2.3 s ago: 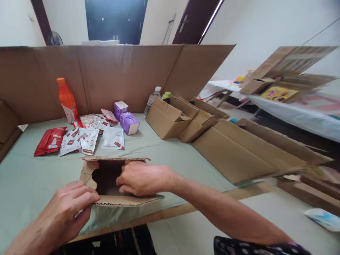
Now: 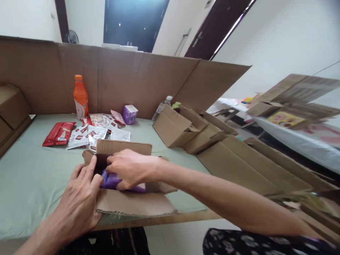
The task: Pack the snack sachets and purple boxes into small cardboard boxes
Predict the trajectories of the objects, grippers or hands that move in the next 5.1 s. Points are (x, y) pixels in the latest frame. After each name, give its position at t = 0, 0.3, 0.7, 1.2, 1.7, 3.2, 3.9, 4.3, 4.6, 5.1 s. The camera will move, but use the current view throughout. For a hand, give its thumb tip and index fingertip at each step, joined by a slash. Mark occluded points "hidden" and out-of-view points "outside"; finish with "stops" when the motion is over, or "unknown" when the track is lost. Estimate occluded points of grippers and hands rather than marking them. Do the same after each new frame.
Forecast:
small taped cardboard box: (127, 181) (125, 179) (125, 180) hidden hidden (126, 169) (126, 170) (128, 171) (100, 188) (11, 161)
purple tissue pack: (118, 181) (108, 174) (108, 174) hidden hidden (111, 170) (111, 170) hidden hidden hidden
purple tissue pack: (130, 114) (130, 114) (130, 114) (129, 112) (160, 103) (134, 171) (134, 171) hidden hidden hidden
left hand: (92, 204)/(99, 190) (92, 205)/(98, 188) (93, 207)/(107, 184) unknown
right hand: (116, 182)/(110, 174) (112, 184)/(96, 159) (118, 169)/(113, 162) (127, 110)/(133, 105) (161, 111)/(159, 106) (165, 179)/(149, 161) (157, 163)/(147, 145) (152, 196)/(145, 172) (132, 191)/(120, 175) (53, 188)/(45, 178)

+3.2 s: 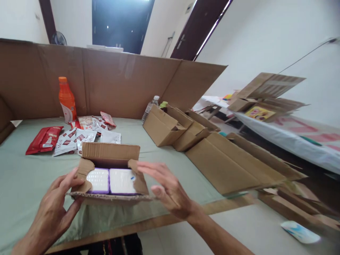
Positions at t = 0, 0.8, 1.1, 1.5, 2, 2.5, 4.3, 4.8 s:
small taped cardboard box: (110, 177) (114, 173) (113, 178) (81, 202) outside (7, 131) hidden hidden
small cardboard box with torn flaps: (162, 127) (162, 127) (162, 127) (162, 127) (162, 127) (162, 127) (166, 119) (162, 161)
left hand: (77, 192)/(78, 168) (85, 182)/(80, 158) (90, 195)/(98, 175) (57, 243)/(64, 208) outside (12, 138)/(3, 137) (69, 152)/(68, 136) unknown
right hand: (149, 186)/(134, 167) (141, 168)/(133, 150) (140, 202)/(132, 178) (120, 199)/(106, 183) (36, 203)/(26, 193) (47, 207)/(41, 203) (158, 115)/(163, 104) (184, 172)/(181, 178)

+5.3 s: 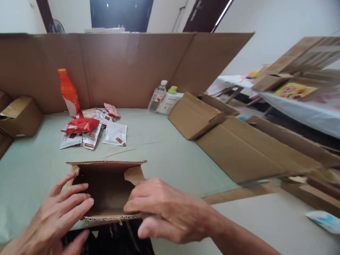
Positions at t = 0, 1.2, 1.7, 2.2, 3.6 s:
small cardboard box with torn flaps: (109, 190) (103, 182) (105, 185) (107, 188) (104, 178)
red snack bag: (81, 125) (81, 125) (83, 119) hidden (91, 182)
left hand: (78, 221)/(96, 203) (48, 208)/(63, 208) unknown
right hand: (129, 217)/(129, 218) (119, 133)/(115, 136) (91, 121)/(88, 120) unknown

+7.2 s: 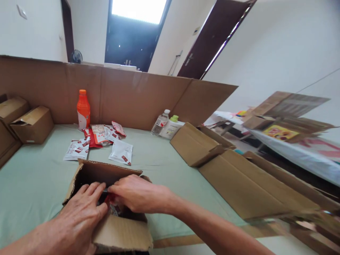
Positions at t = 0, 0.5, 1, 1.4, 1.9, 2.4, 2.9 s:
small cardboard box with torn flaps: (109, 205) (110, 206) (110, 207) (108, 208) (107, 202) (109, 195) (112, 193)
mostly plain white sachet: (121, 152) (120, 150) (162, 128) (106, 182) (101, 187) (109, 187) (109, 187)
right hand: (117, 198)/(112, 197) (126, 151)/(129, 153) (164, 143)/(174, 149) (127, 185)/(122, 193) (114, 192)/(112, 194) (155, 189)/(145, 181) (153, 199)/(144, 178)

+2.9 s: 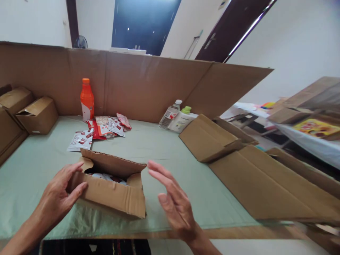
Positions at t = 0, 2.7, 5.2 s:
small cardboard box with torn flaps: (112, 184) (16, 144) (16, 144)
small brown cardboard box: (212, 138) (147, 161) (104, 191)
beige and red snack pouch: (103, 127) (103, 127) (108, 177)
right hand: (155, 192)/(146, 171) (169, 173)/(163, 178) (135, 177)/(120, 185)

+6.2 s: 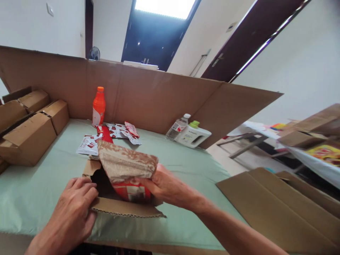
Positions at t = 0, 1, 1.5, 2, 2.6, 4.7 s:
small brown cardboard box: (120, 198) (129, 208) (129, 208) (129, 208) (139, 201) (136, 194)
beige and red snack pouch: (127, 172) (130, 173) (133, 165) (136, 174) (142, 180) (133, 201)
small white snack sachet: (132, 138) (132, 138) (132, 138) (132, 138) (132, 138) (141, 126)
left hand: (87, 208)/(98, 205) (112, 149)/(111, 147) (118, 157)/(121, 142) (120, 160)/(121, 159) (107, 210)/(100, 205) (110, 211)/(115, 212)
right hand: (135, 177)/(137, 187) (152, 152)/(140, 147) (147, 161)/(138, 160) (140, 167)/(136, 173) (147, 168)/(144, 181) (149, 138)/(146, 140)

